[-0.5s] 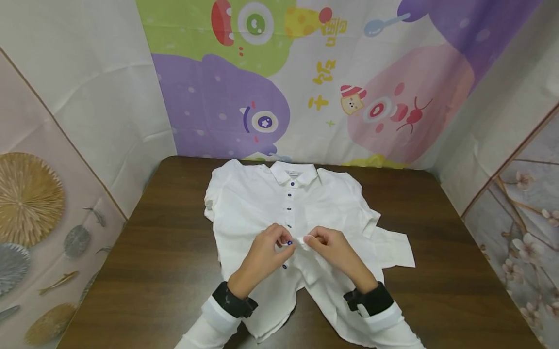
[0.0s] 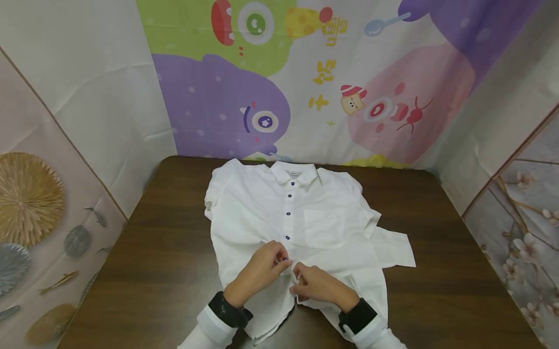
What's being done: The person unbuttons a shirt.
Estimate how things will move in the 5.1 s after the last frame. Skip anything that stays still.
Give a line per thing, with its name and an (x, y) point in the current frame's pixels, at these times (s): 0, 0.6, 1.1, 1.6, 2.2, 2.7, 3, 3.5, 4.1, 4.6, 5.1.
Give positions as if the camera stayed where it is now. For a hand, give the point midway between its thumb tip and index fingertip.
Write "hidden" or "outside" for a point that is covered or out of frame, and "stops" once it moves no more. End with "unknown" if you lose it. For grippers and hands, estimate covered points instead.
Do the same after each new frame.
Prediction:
left hand: (285, 257) (285, 255) (284, 270) (287, 286) (283, 289) (288, 262) (288, 229) (298, 209) (300, 217) stops
right hand: (288, 279) (292, 252) (294, 246) (287, 250) (294, 252) (295, 231) (296, 219) (300, 209) (302, 216) stops

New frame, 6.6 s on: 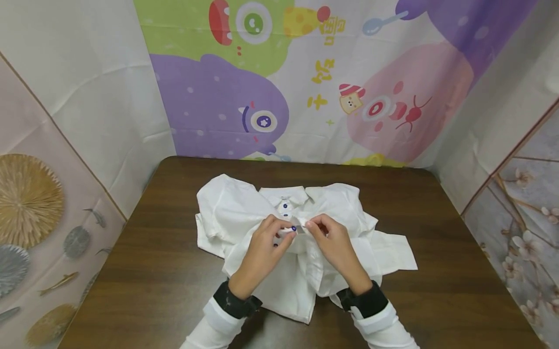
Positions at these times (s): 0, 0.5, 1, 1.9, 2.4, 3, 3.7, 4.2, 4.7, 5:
left hand: (291, 229) (279, 251) (273, 265) (268, 273) (268, 272) (277, 260) (291, 218) stops
right hand: (303, 223) (307, 251) (314, 265) (300, 244) (284, 252) (293, 239) (297, 218) stops

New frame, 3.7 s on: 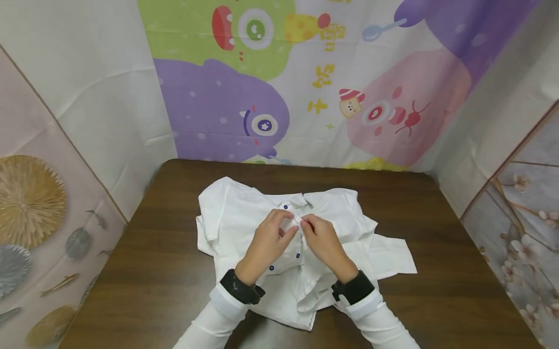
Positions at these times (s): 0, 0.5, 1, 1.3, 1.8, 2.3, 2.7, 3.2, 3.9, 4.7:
left hand: (291, 220) (295, 223) (293, 221) (293, 221) (294, 223) (293, 223) (291, 226) (282, 242) (278, 267) (280, 268)
right hand: (297, 220) (299, 219) (297, 217) (297, 216) (298, 215) (301, 216) (304, 216) (306, 230) (301, 272) (283, 248)

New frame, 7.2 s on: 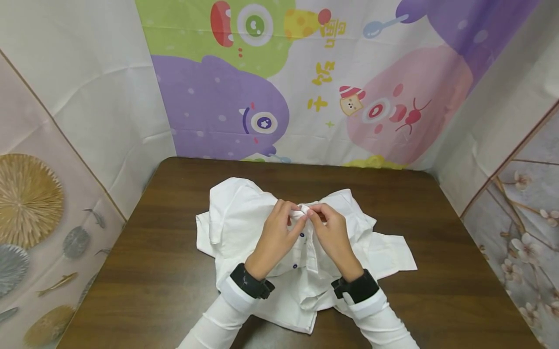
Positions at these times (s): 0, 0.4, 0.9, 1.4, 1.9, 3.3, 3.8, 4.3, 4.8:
left hand: (299, 213) (297, 214) (298, 216) (297, 217) (297, 216) (281, 244) stops
right hand: (304, 209) (304, 209) (303, 210) (302, 213) (301, 218) (304, 254) (302, 243) (289, 236) (291, 230)

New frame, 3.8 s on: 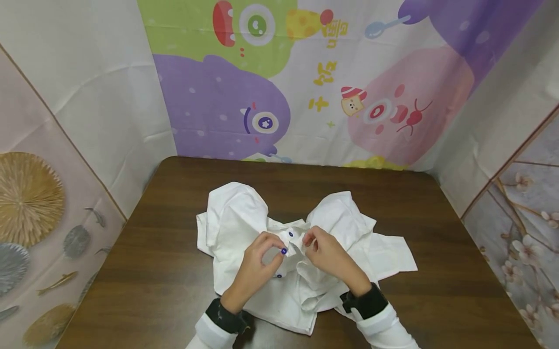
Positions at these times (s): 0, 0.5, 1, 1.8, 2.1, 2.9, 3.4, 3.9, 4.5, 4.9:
left hand: (281, 248) (282, 247) (280, 246) (291, 207) (296, 210) (295, 216) (295, 219) (297, 220) (295, 222) (292, 223)
right hand: (303, 243) (290, 236) (292, 230) (298, 212) (301, 210) (302, 210) (301, 212) (301, 212) (301, 215) (303, 218)

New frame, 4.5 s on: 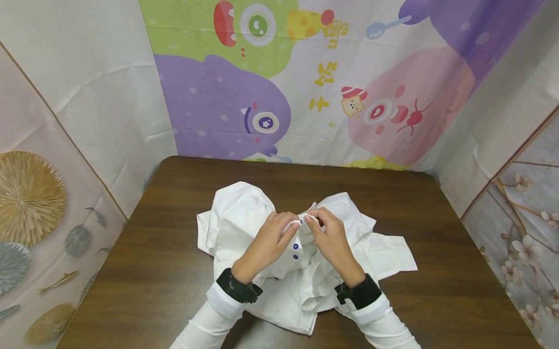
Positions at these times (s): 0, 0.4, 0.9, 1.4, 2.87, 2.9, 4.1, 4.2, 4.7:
left hand: (296, 222) (292, 222) (283, 234) (278, 257) (268, 261) (268, 261) (269, 232) (266, 230) (262, 195)
right hand: (302, 214) (303, 218) (302, 237) (299, 257) (294, 225) (294, 225) (311, 215) (315, 212) (329, 199)

